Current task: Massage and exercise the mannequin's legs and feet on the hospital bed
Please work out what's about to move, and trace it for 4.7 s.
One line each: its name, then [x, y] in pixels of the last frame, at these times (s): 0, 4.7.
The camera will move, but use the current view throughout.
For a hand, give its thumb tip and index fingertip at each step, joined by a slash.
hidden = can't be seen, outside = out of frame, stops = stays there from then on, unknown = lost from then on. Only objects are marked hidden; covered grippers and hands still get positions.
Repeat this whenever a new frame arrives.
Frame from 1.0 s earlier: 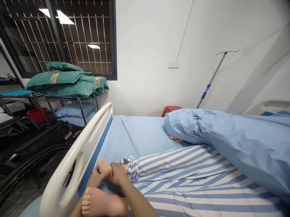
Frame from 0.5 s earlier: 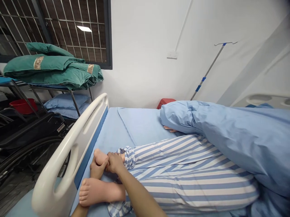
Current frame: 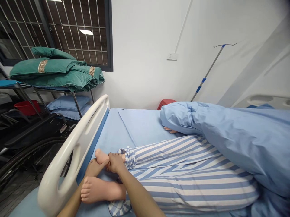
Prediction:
mannequin in blue-and-white striped pajamas: [188, 169] [195, 171]
left hand: [99, 163]/[98, 166] [101, 190]/[97, 186]
right hand: [107, 170]/[109, 158] [102, 204]/[105, 181]

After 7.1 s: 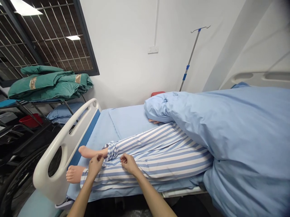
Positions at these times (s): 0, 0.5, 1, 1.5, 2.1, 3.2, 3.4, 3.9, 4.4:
left hand: [102, 157]/[102, 155] [108, 150]/[105, 154] [93, 150]/[90, 150] unknown
right hand: [124, 164]/[120, 160] [125, 162]/[120, 160] [125, 162]/[120, 160] [125, 162]/[120, 161] [123, 162]/[120, 160] [121, 158]/[121, 163] [121, 159]/[121, 164] [120, 160]/[120, 165] [119, 159]/[122, 166]

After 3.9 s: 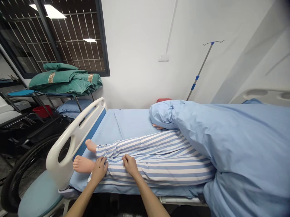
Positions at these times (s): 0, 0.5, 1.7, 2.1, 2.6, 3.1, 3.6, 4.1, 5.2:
left hand: [107, 163]/[108, 160] [108, 151]/[110, 147] [109, 147]/[110, 144] [109, 137]/[110, 140] [111, 139]/[113, 141] [115, 136]/[116, 139] [116, 137]/[118, 139] [117, 137]/[118, 139] [122, 136]/[123, 139]
right hand: [124, 157]/[123, 162] [122, 156]/[124, 163] [109, 138]/[108, 143] [112, 135]/[112, 140] [114, 135]/[113, 140] [117, 133]/[117, 138] [117, 134]/[117, 138] [119, 134]/[118, 138] [125, 133]/[126, 137]

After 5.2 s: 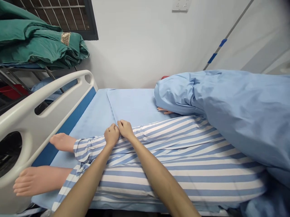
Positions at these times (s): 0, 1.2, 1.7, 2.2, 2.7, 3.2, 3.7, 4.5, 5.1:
left hand: [114, 127]/[116, 131] [129, 116]/[131, 119] [133, 120]/[135, 124] [139, 117]/[141, 120] [141, 119]/[144, 123] [146, 115]/[149, 117] [148, 117]/[150, 121] [159, 115]/[160, 120] [162, 113]/[165, 115]
right hand: [118, 122]/[119, 129] [134, 116]/[134, 122] [134, 117]/[136, 124] [144, 113]/[144, 119] [143, 115]/[145, 122] [152, 111]/[154, 118] [150, 114]/[149, 120] [163, 111]/[162, 118] [169, 108]/[170, 114]

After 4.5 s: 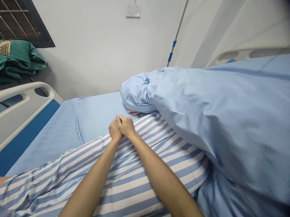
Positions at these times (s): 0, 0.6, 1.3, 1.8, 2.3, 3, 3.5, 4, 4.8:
left hand: [117, 120]/[119, 125] [120, 117]/[124, 119] [125, 114]/[128, 117] [132, 113]/[134, 117] [132, 110]/[136, 111] [138, 109]/[141, 112] [142, 110]/[145, 113] [133, 113]/[136, 116] [37, 158]/[39, 164]
right hand: [117, 117]/[118, 123] [125, 111]/[127, 117] [129, 111]/[129, 117] [131, 109]/[131, 115] [137, 107]/[136, 112] [141, 106]/[141, 112] [145, 102]/[145, 108] [149, 104]/[147, 109] [140, 109]/[142, 115]

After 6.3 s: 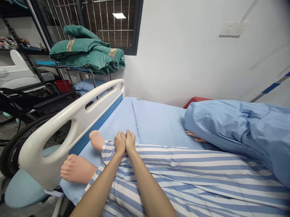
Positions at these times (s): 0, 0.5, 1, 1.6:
left hand: [122, 134]/[124, 137] [123, 134]/[125, 138] [131, 128]/[132, 131] [130, 133]/[132, 138]
right hand: [127, 130]/[127, 136] [127, 130]/[126, 137] [134, 129]/[131, 135] [131, 129]/[132, 136]

